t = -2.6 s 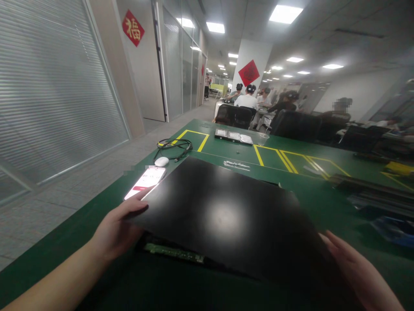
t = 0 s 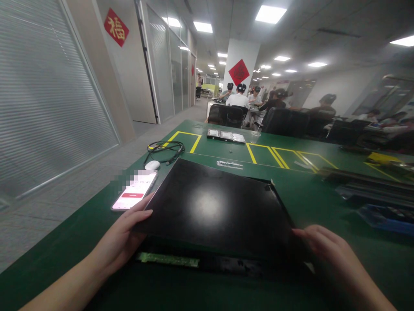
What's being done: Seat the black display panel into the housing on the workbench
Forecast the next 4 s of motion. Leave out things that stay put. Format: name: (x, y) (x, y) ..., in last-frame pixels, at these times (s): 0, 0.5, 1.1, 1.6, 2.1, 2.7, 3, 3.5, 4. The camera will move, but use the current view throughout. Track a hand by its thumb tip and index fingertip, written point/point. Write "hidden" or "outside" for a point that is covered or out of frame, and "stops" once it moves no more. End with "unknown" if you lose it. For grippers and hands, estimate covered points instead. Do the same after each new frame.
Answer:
right hand: (304, 228)/(298, 237) (296, 231)/(295, 241) (291, 236)/(291, 241) stops

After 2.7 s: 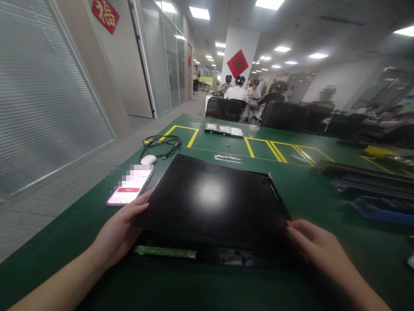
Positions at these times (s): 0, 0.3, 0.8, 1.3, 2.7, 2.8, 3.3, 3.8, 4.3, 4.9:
black display panel: (213, 200) (212, 199) (212, 200) (213, 201) (214, 201) (213, 201) (217, 205) stops
left hand: (153, 202)/(160, 187) (152, 203)/(159, 189) (153, 206)/(157, 188) (153, 207)/(156, 186) (159, 208)/(158, 189) (157, 207)/(157, 191) (156, 211)/(160, 199) (156, 211)/(161, 200) (160, 222)/(165, 204) (149, 238)/(158, 213)

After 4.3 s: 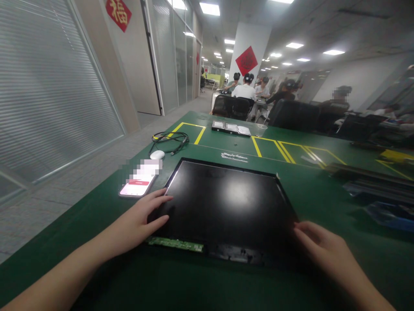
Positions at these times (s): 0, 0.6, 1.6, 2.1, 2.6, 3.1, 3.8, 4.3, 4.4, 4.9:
left hand: (169, 215)/(174, 198) (158, 229)/(167, 206) (156, 229)/(173, 210) (155, 228)/(176, 215) (156, 227)/(176, 218) (158, 226)/(171, 208) (159, 227)/(170, 208) (161, 227)/(168, 200) (163, 226)/(167, 199) (158, 207)/(167, 195)
right hand: (295, 229)/(292, 230) (294, 228)/(292, 230) (285, 234)/(277, 227) (285, 234)/(278, 228) (286, 234)/(278, 228) (286, 232)/(280, 219) (287, 233)/(280, 224) (298, 227)/(293, 222) (303, 224)/(299, 222) (298, 227)/(294, 220)

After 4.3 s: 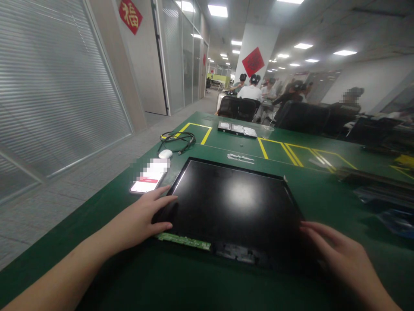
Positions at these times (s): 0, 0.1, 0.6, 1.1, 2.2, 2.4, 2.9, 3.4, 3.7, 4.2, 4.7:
black display panel: (232, 203) (233, 204) (232, 203) (232, 205) (232, 198) (229, 196) (228, 198) (231, 199) (231, 200) (230, 199) (231, 194)
left hand: (171, 223)/(177, 198) (173, 223)/(176, 197) (169, 204)/(176, 193) (167, 203)/(173, 193) (176, 196)/(170, 181) (179, 194)/(171, 180) (179, 194)/(173, 182) (178, 192)/(180, 192) (179, 200)/(179, 194) (176, 200)/(178, 187) (173, 205)/(174, 187)
right hand: (307, 231)/(302, 226) (313, 228)/(308, 226) (307, 231)/(303, 224) (304, 234)/(298, 226) (307, 231)/(298, 225) (306, 230)/(298, 224) (303, 231)/(297, 225) (303, 233)/(296, 226) (302, 233)/(296, 226) (303, 230)/(300, 218) (306, 224)/(306, 214)

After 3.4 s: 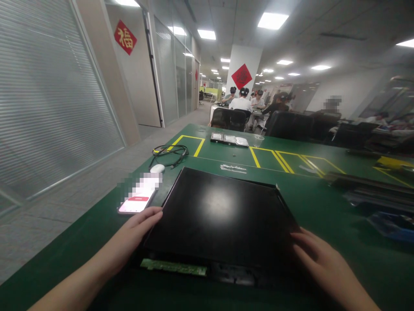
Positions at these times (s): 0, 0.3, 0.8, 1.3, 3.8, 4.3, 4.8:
black display panel: (223, 213) (224, 215) (222, 214) (223, 208) hidden hidden (338, 216)
left hand: (167, 212)/(170, 211) (169, 220)/(170, 213) (165, 222)/(168, 206) (160, 228)/(163, 207) (175, 280)/(187, 224) stops
right hand: (297, 244)/(291, 237) (297, 244)/(291, 237) (297, 241)/(294, 228) (299, 234)/(299, 223) unknown

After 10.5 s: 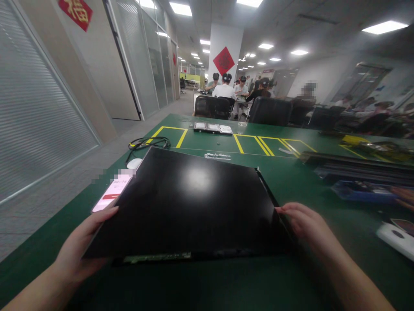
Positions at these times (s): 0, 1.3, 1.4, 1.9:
black display panel: (196, 202) (205, 203) stops
right hand: (282, 209)/(280, 211) (278, 212)/(277, 219) (278, 212)/(277, 219) (276, 214)/(274, 218)

